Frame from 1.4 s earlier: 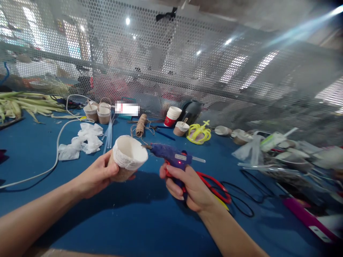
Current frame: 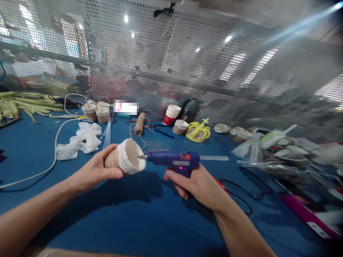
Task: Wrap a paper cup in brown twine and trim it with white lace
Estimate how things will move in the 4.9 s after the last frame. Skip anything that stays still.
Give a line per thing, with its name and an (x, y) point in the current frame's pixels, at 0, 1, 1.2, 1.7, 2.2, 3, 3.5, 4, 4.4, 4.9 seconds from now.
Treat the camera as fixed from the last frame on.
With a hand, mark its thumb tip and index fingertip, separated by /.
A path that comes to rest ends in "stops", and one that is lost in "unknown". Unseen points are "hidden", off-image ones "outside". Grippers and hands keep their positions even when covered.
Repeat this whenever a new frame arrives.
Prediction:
blue hot glue gun: (176, 161) (173, 162) (179, 156) (182, 152) (169, 155) (171, 158) (182, 155) (176, 161) stops
left hand: (124, 173)/(127, 151) (123, 161)/(127, 146) (121, 164)/(128, 148) (124, 172)/(126, 146) (124, 166)/(126, 144) (129, 173)/(126, 148) (129, 175)/(128, 149) (129, 173)/(124, 147) (129, 173)/(124, 147) (129, 169)/(122, 144)
right hand: (166, 169)/(167, 178) (163, 169)/(163, 178) (167, 164)/(166, 174) (172, 159)/(170, 171) (160, 162)/(161, 175) (163, 166)/(164, 176) (171, 164)/(170, 176) (166, 168)/(176, 187) (167, 170)/(178, 191) (165, 169)/(178, 189)

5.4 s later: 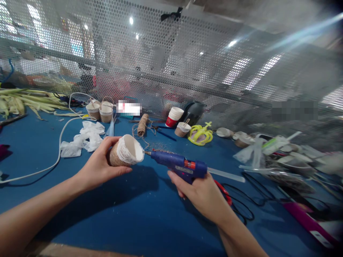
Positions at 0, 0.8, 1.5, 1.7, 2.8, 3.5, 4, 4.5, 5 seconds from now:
twine-wrapped paper cup with white lace: (126, 152) (130, 156) (130, 158) (132, 163) (129, 155) (132, 161) (131, 158) (126, 155) (127, 155)
blue hot glue gun: (180, 164) (172, 155) (175, 162) (177, 160) (169, 159) (178, 159) (183, 155) (166, 158) (171, 163)
left hand: (131, 165)/(125, 141) (131, 175)/(132, 148) (133, 174)/(131, 147) (132, 181)/(135, 154) (133, 174)/(126, 144) (134, 181)/(132, 152) (134, 179)/(132, 146) (136, 176)/(127, 145) (134, 173)/(126, 145)
right hand: (169, 172)/(182, 193) (166, 164)/(165, 176) (166, 170)/(166, 178) (168, 168)/(168, 177) (161, 166)/(159, 179) (166, 168)/(165, 177) (170, 164)/(169, 174) (160, 166)/(160, 178) (159, 167)/(159, 178)

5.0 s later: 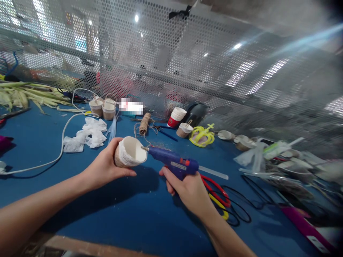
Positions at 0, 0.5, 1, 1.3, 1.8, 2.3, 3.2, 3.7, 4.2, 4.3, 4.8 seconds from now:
blue hot glue gun: (174, 163) (176, 160) (181, 159) (184, 161) (178, 162) (179, 162) (179, 164) (184, 154) (170, 158) (170, 158) (176, 160)
left hand: (137, 171)/(129, 143) (138, 178)/(133, 148) (135, 173)/(133, 142) (133, 165)/(132, 141) (134, 166)/(133, 141) (134, 165)/(132, 141) (132, 159)/(129, 136) (135, 161)/(131, 139) (138, 167)/(134, 142) (137, 168)/(133, 143) (136, 167)/(131, 143)
right hand: (162, 166)/(161, 177) (166, 167)/(164, 176) (170, 167)/(167, 175) (171, 167)/(171, 179) (171, 176)/(163, 172) (170, 177)/(165, 170) (171, 178)/(166, 172) (174, 161)/(168, 172) (167, 164)/(165, 168) (166, 164)/(164, 168) (163, 165)/(161, 175)

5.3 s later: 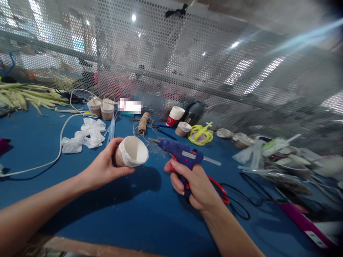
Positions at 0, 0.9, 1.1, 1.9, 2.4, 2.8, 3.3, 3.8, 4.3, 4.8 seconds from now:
twine-wrapped paper cup with white lace: (131, 152) (132, 158) (132, 157) (132, 160) (131, 159) (131, 156) (130, 152) (130, 155) stops
blue hot glue gun: (182, 153) (177, 159) (178, 159) (178, 162) (178, 161) (181, 160) (170, 156) (169, 162) (177, 161) (177, 161)
left hand: (134, 168)/(128, 143) (133, 173)/(130, 147) (134, 173)/(130, 146) (132, 175)/(130, 149) (132, 173)/(130, 148) (133, 172)/(130, 144) (136, 172)/(131, 144) (134, 170)/(129, 145) (135, 178)/(133, 150) (135, 177)/(132, 149)
right hand: (170, 159)/(166, 169) (166, 166)/(165, 176) (166, 166)/(167, 177) (169, 170)/(172, 180) (169, 170)/(178, 183) (170, 169)/(174, 180) (163, 162)/(161, 175) (160, 169)/(162, 179) (168, 167)/(175, 179) (168, 167)/(179, 183)

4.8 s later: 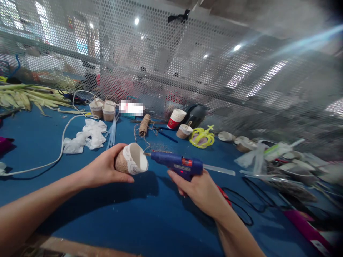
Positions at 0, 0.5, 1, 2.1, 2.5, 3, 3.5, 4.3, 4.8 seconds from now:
twine-wrapped paper cup with white lace: (131, 159) (132, 162) (131, 162) (132, 158) (131, 155) (131, 155) (130, 153) (128, 149) (132, 155)
blue hot glue gun: (178, 163) (179, 162) (178, 165) (187, 162) (183, 164) (182, 164) (182, 165) (186, 167) (179, 156)
left hand: (135, 179)/(133, 151) (134, 182)/(135, 152) (133, 179)/(133, 152) (135, 177)/(133, 145) (134, 170)/(132, 144) (134, 171)/(131, 144) (133, 169)/(129, 143) (132, 163)/(126, 140) (136, 171)/(135, 144)
right hand: (169, 170)/(180, 186) (168, 168)/(172, 180) (170, 174)/(177, 186) (174, 171)/(178, 184) (174, 174)/(179, 195) (172, 179)/(166, 177) (175, 181)/(167, 179) (173, 175)/(180, 193) (172, 163)/(171, 177)

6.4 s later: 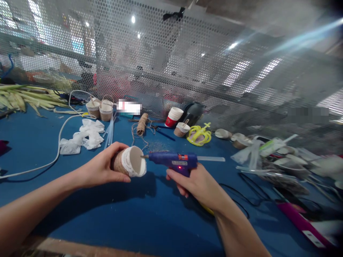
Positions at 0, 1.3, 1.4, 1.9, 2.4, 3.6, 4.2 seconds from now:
twine-wrapped paper cup with white lace: (129, 162) (129, 156) (130, 157) (129, 164) (130, 165) (129, 165) (129, 154)
blue hot glue gun: (175, 161) (168, 163) (175, 161) (178, 159) (178, 159) (178, 162) (183, 152)
left hand: (132, 178)/(131, 152) (133, 172)/(125, 147) (133, 175)/(129, 149) (126, 176)/(134, 158) (128, 184)/(133, 160) (130, 184)/(131, 158) (130, 170)/(129, 144)
right hand: (167, 171)/(170, 181) (159, 170)/(163, 180) (164, 169)/(164, 179) (166, 168)/(171, 178) (168, 169)/(172, 178) (168, 173)/(174, 184) (172, 160)/(170, 172)

